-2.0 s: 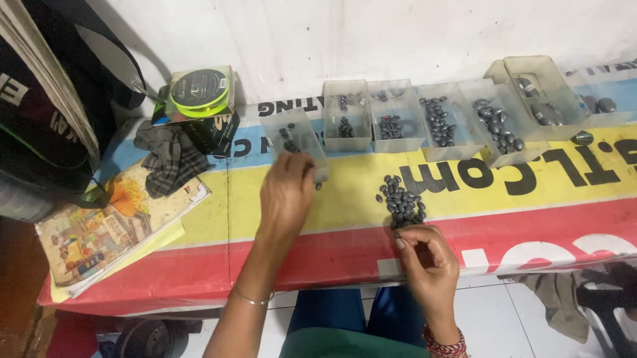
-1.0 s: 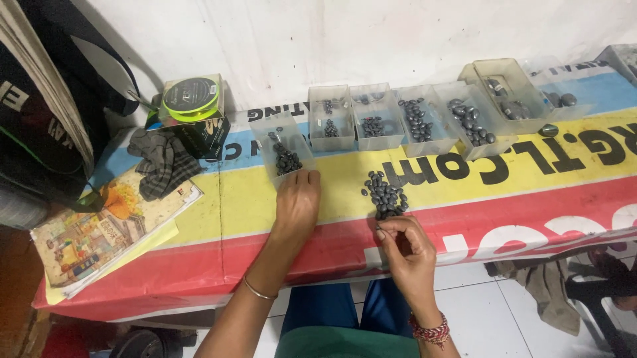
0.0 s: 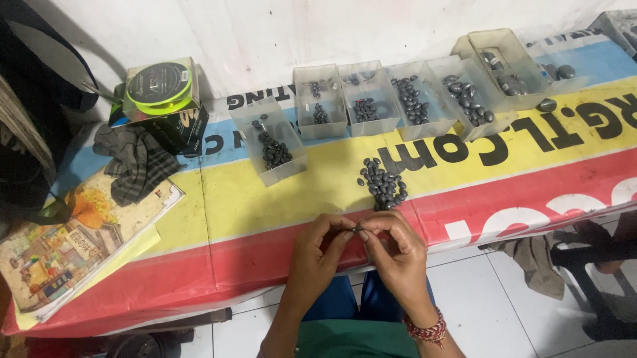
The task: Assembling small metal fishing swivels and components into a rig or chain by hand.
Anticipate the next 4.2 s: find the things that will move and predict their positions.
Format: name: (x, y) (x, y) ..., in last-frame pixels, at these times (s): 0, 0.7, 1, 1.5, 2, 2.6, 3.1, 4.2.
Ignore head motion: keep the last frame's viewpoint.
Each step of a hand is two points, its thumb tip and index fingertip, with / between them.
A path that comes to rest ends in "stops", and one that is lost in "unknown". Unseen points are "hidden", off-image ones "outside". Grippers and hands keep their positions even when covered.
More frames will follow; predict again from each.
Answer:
small dark oval lead sinker: (359, 228) (397, 209) (399, 211) (392, 222) (378, 226) (376, 236) hidden hidden
small dark oval lead sinker: hidden (360, 181) (367, 194) (381, 220) (372, 227) (273, 156) hidden hidden
left hand: (349, 232)/(355, 227) (328, 177)/(327, 164) (354, 178)/(359, 172) (376, 224)/(378, 218) (373, 231)/(372, 225) (268, 161)/(272, 152) (370, 224)/(364, 224) (375, 215)/(378, 209)
right hand: (363, 231)/(361, 226) (402, 212)/(401, 207) (404, 214)/(403, 210) (396, 226)/(397, 223) (382, 228)/(380, 222) (380, 239)/(377, 233) (330, 164)/(326, 163) (390, 223)/(386, 218)

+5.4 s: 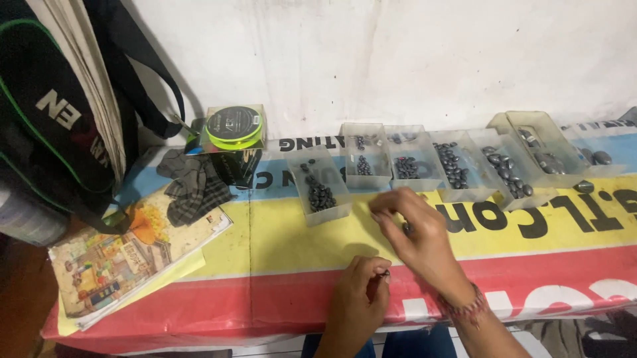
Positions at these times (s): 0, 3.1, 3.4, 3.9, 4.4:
small dark oval lead sinker: (384, 272) (390, 274) (390, 274) (420, 267) (416, 267)
left hand: (382, 278)/(387, 269) (389, 278)/(395, 272) (388, 279)/(394, 271) (417, 269)/(422, 264) (410, 271)/(416, 254)
right hand: (377, 214)/(373, 213) (570, 319)/(537, 345) (448, 270)/(441, 252) (435, 279)/(435, 272) (426, 273)/(425, 262)

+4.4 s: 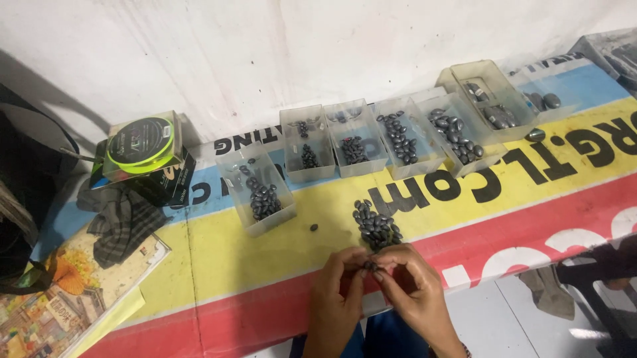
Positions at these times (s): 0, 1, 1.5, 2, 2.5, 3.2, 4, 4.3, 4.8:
small dark oval lead sinker: (374, 267) (387, 264) (389, 260) (385, 260) (379, 268) (386, 269) (402, 261) (389, 261) (386, 266)
small dark oval lead sinker: (314, 228) hidden hidden (374, 261) (373, 266) (322, 237) hidden hidden hidden
small dark oval lead sinker: hidden hidden hidden hidden hidden hidden hidden (372, 248) (379, 263)
left hand: (361, 270)/(365, 252) (301, 189)/(305, 188) (323, 198)/(324, 192) (371, 268)/(369, 262) (368, 271)/(363, 270) (324, 241)/(325, 236) (357, 220)/(362, 213) (366, 252)/(377, 243) (377, 268)/(382, 254)
right hand: (377, 270)/(374, 259) (392, 267)/(388, 261) (393, 264)/(388, 255) (389, 267)/(389, 256) (382, 273)/(382, 270) (388, 273)/(385, 267) (404, 266)/(404, 256) (393, 266)/(391, 256) (389, 269)/(385, 261)

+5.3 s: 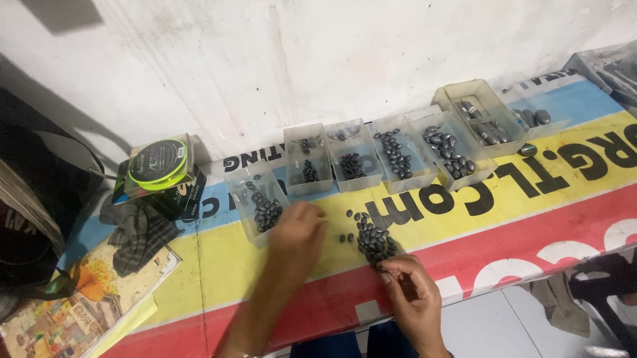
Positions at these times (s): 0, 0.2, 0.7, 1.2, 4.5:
small dark oval lead sinker: (382, 271) (382, 272) (380, 272) (376, 278) (407, 265)
small dark oval lead sinker: (342, 238) (350, 245) (374, 270) (364, 271) hidden
left hand: (320, 220)/(322, 214) (336, 237)/(336, 229) (372, 273)/(369, 269) (359, 272)/(357, 267) unknown
right hand: (386, 273)/(382, 267) (386, 275)/(383, 268) (381, 276)/(379, 268) (381, 282)/(378, 274) (408, 266)/(406, 259)

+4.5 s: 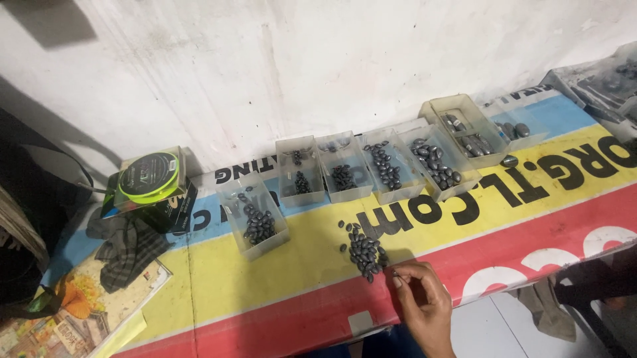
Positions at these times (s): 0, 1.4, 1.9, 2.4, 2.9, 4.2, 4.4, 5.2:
small dark oval lead sinker: (395, 275) (374, 278) (366, 278) (367, 277) (376, 275) stops
small dark oval lead sinker: hidden (366, 281) (361, 276) (360, 277) (263, 225) hidden hidden hidden
right hand: (397, 277)/(395, 270) (377, 283)/(374, 273) (369, 283)/(366, 275) (370, 280)/(365, 274) (379, 280)/(378, 273) (378, 282)/(377, 273) (380, 283)/(378, 275) (382, 278)/(381, 269)

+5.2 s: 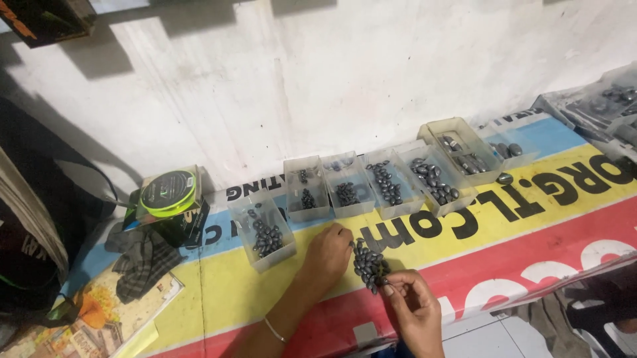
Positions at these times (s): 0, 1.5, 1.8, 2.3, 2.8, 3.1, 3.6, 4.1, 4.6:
small dark oval lead sinker: (385, 283) (386, 263) (382, 267) (366, 269) (366, 268) (371, 266) (386, 262) stops
small dark oval lead sinker: hidden (349, 254) (352, 257) (362, 263) (360, 265) hidden hidden hidden hidden
left hand: (345, 243)/(348, 243) (295, 234)/(294, 222) (349, 260)/(353, 251) (356, 271)/(363, 257) (355, 272)/(362, 257) (321, 245)/(323, 236) (347, 249)/(356, 238) (355, 238)/(358, 239) (375, 262)/(377, 256)
right hand: (388, 287)/(386, 278) (388, 268)/(385, 260) (384, 272)/(382, 265) (367, 272)/(364, 267) (368, 272)/(366, 265) (373, 270)/(371, 263) (388, 266)/(388, 258) stops

